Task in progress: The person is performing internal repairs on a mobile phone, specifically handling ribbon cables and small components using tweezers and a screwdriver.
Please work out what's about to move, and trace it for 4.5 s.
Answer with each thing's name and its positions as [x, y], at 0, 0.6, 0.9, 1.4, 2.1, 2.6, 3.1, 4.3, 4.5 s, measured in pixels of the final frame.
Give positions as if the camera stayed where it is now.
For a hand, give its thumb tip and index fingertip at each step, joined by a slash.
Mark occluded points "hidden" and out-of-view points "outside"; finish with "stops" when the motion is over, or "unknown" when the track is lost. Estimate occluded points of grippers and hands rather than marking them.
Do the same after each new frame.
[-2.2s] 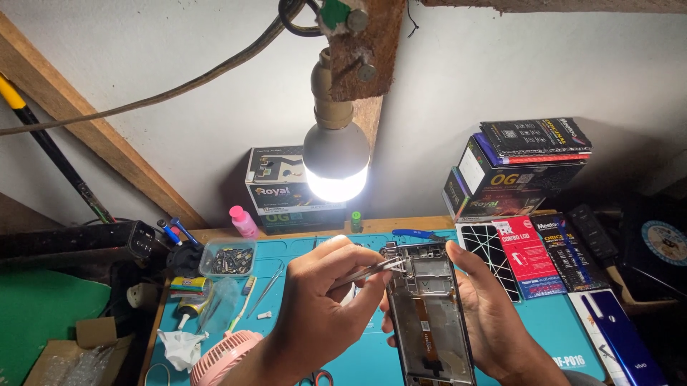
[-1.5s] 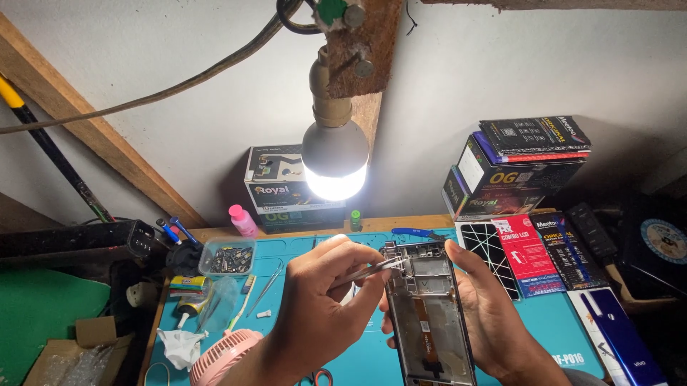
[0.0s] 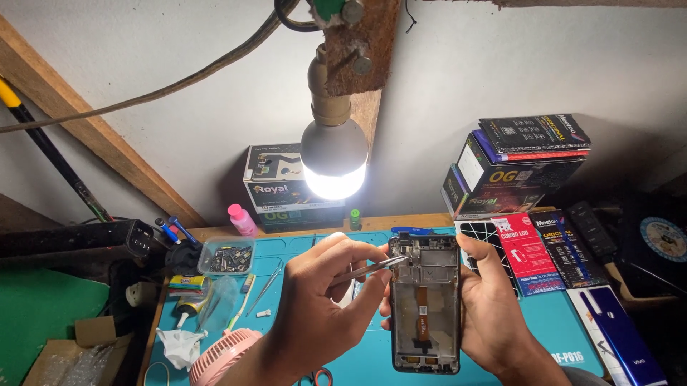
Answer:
metal tweezers: [369, 269] [368, 257] [368, 257] [364, 256] [363, 257] [371, 264] stops
left hand: [384, 273]/[388, 262] [376, 260]/[378, 262] [375, 262]/[373, 265] [372, 256]/[368, 266] [369, 257]/[365, 270] [374, 269]/[366, 284] [372, 270]/[363, 288] [375, 265]/[369, 280] [383, 265]/[373, 282]
right hand: [460, 237]/[388, 251] [464, 232]/[390, 259] [462, 232]/[390, 260] [461, 231]/[390, 252] [452, 241]/[387, 254] [453, 239]/[379, 247] [456, 244]/[383, 251] [466, 239]/[390, 261] [470, 239]/[390, 268]

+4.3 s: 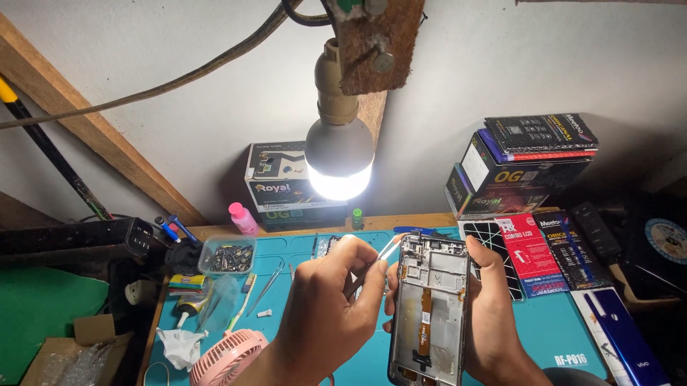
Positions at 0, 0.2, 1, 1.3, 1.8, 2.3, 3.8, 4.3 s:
phone chassis with orange ribbon cable: [430, 312] [433, 315] [432, 319] [433, 322] stops
metal tweezers: [376, 263] [378, 264] [379, 267] [381, 269] [385, 271] stops
left hand: [380, 267]/[374, 281] [388, 266]/[378, 284] [388, 269]/[375, 289] [388, 271]/[374, 295] [391, 273]/[378, 300] stops
right hand: [472, 239]/[394, 261] [476, 240]/[394, 268] [474, 244]/[392, 251] [472, 244]/[394, 270] [479, 247]/[398, 279] [479, 246]/[396, 251] [478, 233]/[396, 240] [481, 233]/[398, 240]

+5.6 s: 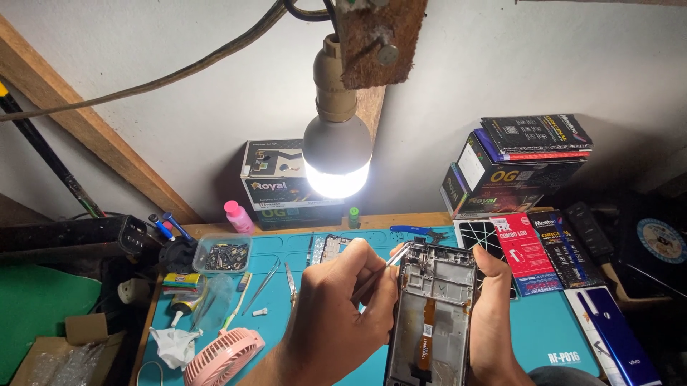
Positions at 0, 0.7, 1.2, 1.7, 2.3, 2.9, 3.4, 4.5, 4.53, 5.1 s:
phone chassis with orange ribbon cable: [432, 322] [425, 318] [423, 317] [423, 318] [439, 307] [429, 322] [432, 323] [436, 325] [437, 326] [436, 312]
metal tweezers: [383, 268] [381, 265] [381, 266] [382, 267] [359, 248] [356, 255] [358, 255] [354, 253] [354, 253] [347, 247]
left hand: [389, 269]/[371, 293] [386, 269]/[367, 288] [386, 268]/[367, 289] [386, 269]/[366, 289] [371, 249]/[367, 254] [382, 257]/[395, 261] [383, 261]/[392, 259] [381, 267]/[371, 249] [380, 266]/[371, 249] [379, 258]/[366, 249]
right hand: [477, 244]/[403, 249] [472, 240]/[393, 244] [463, 226]/[380, 236] [462, 219]/[368, 234] [476, 232]/[390, 247] [450, 239]/[383, 291] [451, 239]/[383, 305] [444, 230]/[381, 280] [442, 230]/[381, 280] [453, 225]/[383, 257]

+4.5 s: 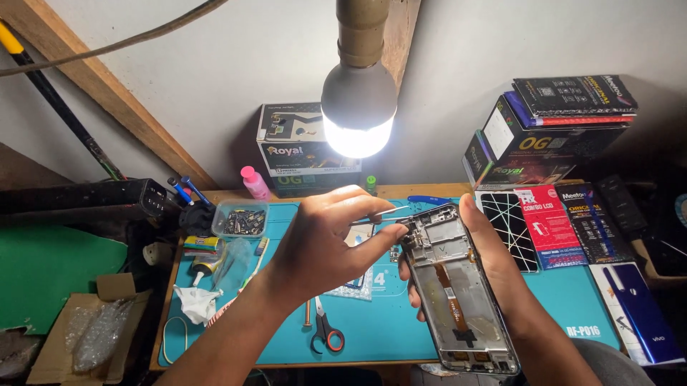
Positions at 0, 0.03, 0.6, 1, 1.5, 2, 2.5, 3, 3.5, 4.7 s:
phone chassis with orange ribbon cable: [455, 292] [456, 292] [456, 279] [517, 222] [508, 223] [505, 229] [506, 235] [513, 236] [513, 234] [488, 264]
metal tweezers: [374, 216] [374, 216] [366, 211] [355, 232] [347, 247] [375, 234] [382, 240] [389, 241] [392, 243] [374, 247]
phone frame with blue patches: [355, 252] [355, 252] [355, 252] [353, 243] [350, 239] [404, 228] [416, 237] [423, 242] [429, 247] [401, 257]
left hand: [402, 230]/[392, 212] [401, 230]/[391, 213] [400, 222]/[386, 213] [371, 254]/[330, 231] [359, 271]/[333, 258] [389, 271]/[370, 217] [389, 278]/[385, 217] [398, 287]/[388, 213] [408, 297]/[391, 215] [389, 259]/[395, 203]
right hand: [469, 196]/[400, 246] [466, 196]/[399, 247] [479, 190]/[402, 223] [599, 175]/[509, 165] [584, 173]/[495, 164] [488, 194]/[480, 166] [475, 209]/[473, 174] [486, 205]/[481, 173] [491, 199]/[483, 172] [471, 241]/[439, 206]

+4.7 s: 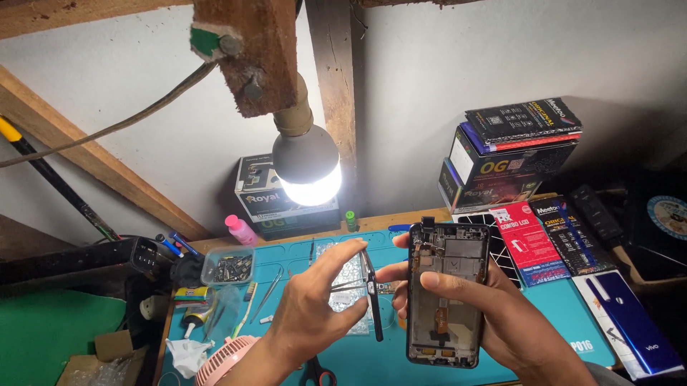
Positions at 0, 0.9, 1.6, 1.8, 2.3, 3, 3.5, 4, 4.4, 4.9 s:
phone chassis with orange ribbon cable: [447, 294] [461, 272] [472, 265] [472, 265] [470, 265] [470, 266] [464, 278] [433, 317] [411, 327] [404, 320]
metal tweezers: [346, 286] [346, 278] [350, 282] [350, 283] [353, 285] [334, 277] [335, 298] [324, 259] [313, 262] [307, 261]
phone frame with blue patches: [371, 294] [376, 262] [387, 261] [388, 262] [389, 265] [351, 257] [338, 286] [326, 305] stops
left hand: [363, 296]/[361, 241] [355, 291]/[350, 233] [362, 298]/[354, 237] [368, 301]/[356, 239] [373, 307]/[357, 245] [361, 296]/[328, 259] [353, 315]/[319, 302] [351, 250]/[358, 261] [347, 258]/[348, 281] [339, 259]/[348, 262]
right hand: [425, 274]/[400, 241] [433, 250]/[424, 218] [446, 239]/[439, 206] [446, 239]/[438, 207] [443, 239]/[437, 208] [492, 205]/[433, 209] [508, 199]/[418, 221] [441, 223]/[370, 262] [405, 237]/[348, 286] [403, 232]/[349, 284]

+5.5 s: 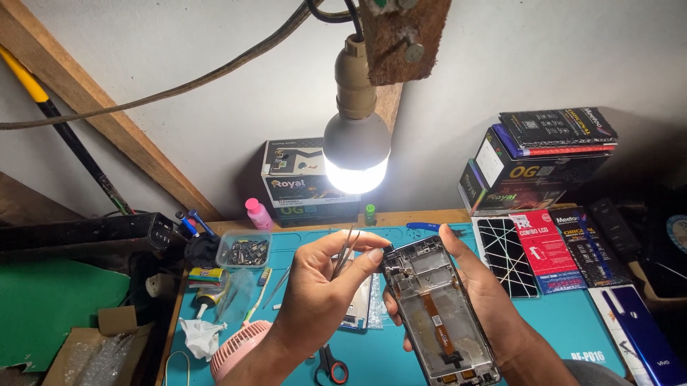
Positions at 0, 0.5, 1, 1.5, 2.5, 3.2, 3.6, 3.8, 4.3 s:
phone chassis with orange ribbon cable: [438, 315] [440, 317] [438, 319] [429, 318] [429, 324] [434, 330] stops
metal tweezers: [343, 254] [347, 260] [349, 259] [368, 263] [380, 277] [384, 289] stops
left hand: [381, 253]/[390, 251] [384, 256]/[394, 252] [384, 257]/[390, 260] [393, 274]/[387, 240] [400, 281]/[396, 255] [391, 288]/[396, 259] [394, 291]/[395, 260] stops
right hand: [442, 225]/[380, 271] [444, 226]/[384, 274] [437, 229]/[381, 280] [435, 232]/[390, 281] [433, 246]/[399, 285] [434, 247]/[393, 295] [433, 245]/[394, 301] [430, 245]/[392, 299] [430, 244]/[399, 307]

